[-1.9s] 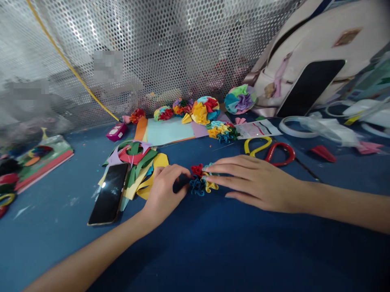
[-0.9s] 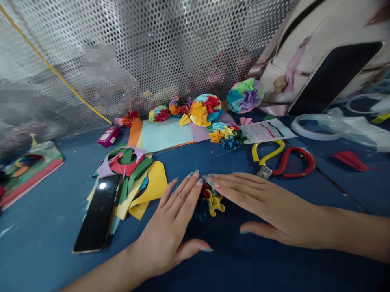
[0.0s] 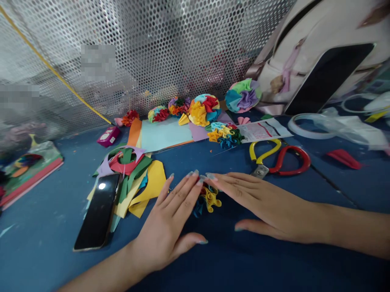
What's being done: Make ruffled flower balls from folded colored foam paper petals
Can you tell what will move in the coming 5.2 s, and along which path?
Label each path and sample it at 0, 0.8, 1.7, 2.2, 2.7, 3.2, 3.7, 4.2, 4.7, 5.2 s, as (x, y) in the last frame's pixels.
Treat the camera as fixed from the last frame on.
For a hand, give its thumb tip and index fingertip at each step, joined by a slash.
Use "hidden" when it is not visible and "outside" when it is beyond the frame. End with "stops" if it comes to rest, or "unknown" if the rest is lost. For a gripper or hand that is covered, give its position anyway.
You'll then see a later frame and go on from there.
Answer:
ruffled red, blue and yellow petal cluster: (207, 199) (204, 196) (204, 196) (204, 196) (204, 196) (204, 196) (203, 197) (199, 195) (208, 208) (199, 206)
ruffled orange, yellow and teal petal cluster: (224, 134) (224, 134) (222, 141) (243, 121) hidden hidden hidden (238, 122) stops
folded green foam petal: hidden hidden hidden (211, 131) (211, 131) (215, 134) (219, 143) (233, 167) (264, 240) (236, 244)
left hand: (207, 243)/(203, 183) (201, 235)/(200, 183) (195, 228)/(199, 186) (193, 223)/(191, 181) (190, 224)/(190, 184) (196, 225)/(189, 179) (206, 218)/(195, 166) (201, 203)/(191, 160) (212, 220)/(220, 179) (194, 210)/(201, 197)
right hand: (229, 216)/(215, 179) (228, 208)/(208, 181) (222, 153)/(213, 127) (241, 126)/(239, 106) (216, 129)/(214, 124) (219, 130)/(217, 132) (224, 140)/(218, 140) (242, 161)/(228, 159) (263, 229)/(247, 218) (232, 230)/(231, 217)

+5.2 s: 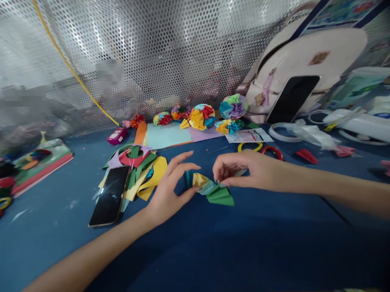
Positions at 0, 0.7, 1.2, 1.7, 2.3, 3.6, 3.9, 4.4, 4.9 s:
folded green foam petal: (221, 196) (207, 194) (206, 191) (208, 192) (210, 195) stops
left hand: (194, 182)/(199, 171) (194, 192)/(197, 192) (191, 187)/(196, 180) (194, 186)/(196, 187) (195, 186)/(200, 180) (196, 188)/(204, 186) (203, 189)/(200, 191) (194, 183)/(202, 186) (197, 186)/(200, 184)
right hand: (218, 185)/(219, 182) (199, 176)/(197, 179) (204, 176)/(200, 177) (204, 179)/(203, 180) (207, 183)/(209, 183) (207, 183)/(212, 184) stops

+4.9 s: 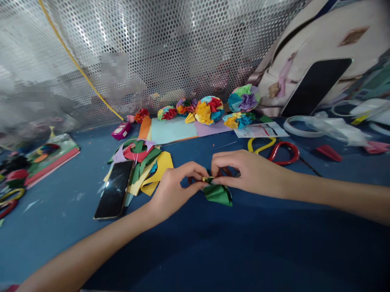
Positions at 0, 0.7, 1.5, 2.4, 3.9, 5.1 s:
left hand: (203, 183)/(207, 181) (209, 185)/(209, 182) (207, 188)/(205, 175) (208, 189)/(206, 177) (209, 189)/(211, 184) (202, 188)/(206, 173)
right hand: (213, 181)/(219, 182) (213, 179)/(220, 182) (209, 179)/(209, 180) (210, 180)/(210, 183) (214, 180)/(217, 183) (209, 180)/(213, 180)

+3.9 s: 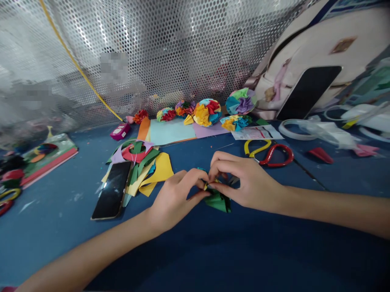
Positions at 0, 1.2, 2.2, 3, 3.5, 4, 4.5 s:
ruffled red, blue and yellow petal cluster: (206, 179) (203, 179) (207, 178) (209, 182) (208, 183) (208, 184) (209, 187)
folded green foam petal: (218, 201) (216, 200) (216, 198) (207, 193) stops
thin sewing needle: (223, 146) (223, 146) (223, 146) (218, 145) (215, 145) (215, 177) hidden
left hand: (206, 189)/(208, 184) (200, 189)/(203, 174) (205, 184)/(202, 189) (201, 176)/(206, 182) (202, 179)/(208, 183) (204, 178)/(207, 184) (206, 179)/(208, 184)

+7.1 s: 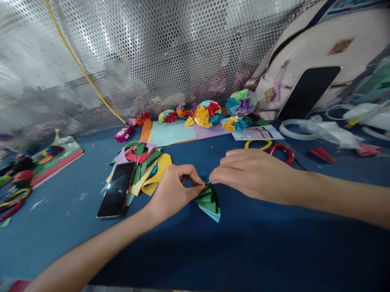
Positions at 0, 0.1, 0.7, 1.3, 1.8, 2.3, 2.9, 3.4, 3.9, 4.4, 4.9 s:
ruffled red, blue and yellow petal cluster: (207, 190) (208, 190) (207, 188) (206, 189) (206, 187) (205, 186) (205, 187) (205, 187) (203, 183) (205, 179) (205, 180)
folded green foam petal: (208, 199) (209, 199) (209, 201) (207, 203) (208, 204) (207, 204) (208, 205) (207, 203) (203, 192) (213, 197) (214, 198)
thin sewing needle: (208, 182) hidden hidden hidden hidden hidden hidden hidden (225, 164) (221, 153) (219, 154)
left hand: (199, 185)/(201, 191) (200, 185)/(202, 190) (206, 186)/(204, 182) (201, 188)/(204, 193) (204, 191)/(203, 193) (201, 190)/(205, 194) (201, 191)/(205, 195) (200, 189)/(204, 191) (198, 178)/(201, 183) (208, 182)/(209, 187) (208, 185)/(209, 189)
right hand: (221, 170)/(218, 183) (217, 173)/(216, 183) (211, 180)/(214, 189) (211, 184)/(211, 187) (211, 182)/(214, 192) (210, 185)/(213, 191) (212, 186)/(215, 192) (215, 182)/(217, 191) (237, 147)/(241, 154) (214, 181)/(213, 182) (212, 180)/(219, 186)

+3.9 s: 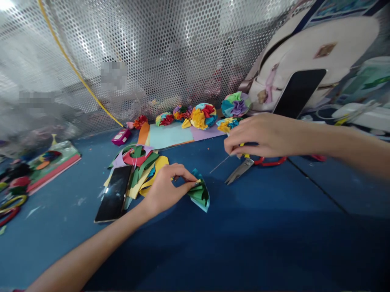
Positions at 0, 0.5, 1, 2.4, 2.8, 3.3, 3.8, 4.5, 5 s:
folded green foam petal: (199, 193) (208, 198) (209, 199) (201, 193) (198, 191) (195, 191) (193, 188) stops
thin sewing needle: (219, 165) (214, 154) (213, 156) hidden (216, 151) stops
left hand: (194, 180)/(197, 185) (203, 184)/(204, 188) (204, 186)/(204, 190) (193, 184)/(200, 185) (191, 181)/(197, 179) (189, 180)/(194, 180) (187, 178)/(191, 177) (186, 179)/(192, 178) (185, 180)/(189, 179)
right hand: (230, 149)/(235, 155) (208, 182)/(208, 183) (207, 181)/(214, 187) (206, 175)/(201, 175) (205, 174)/(201, 175) (206, 176)/(203, 179) (211, 176)/(199, 179) (218, 170)/(204, 170) (208, 185)/(203, 172)

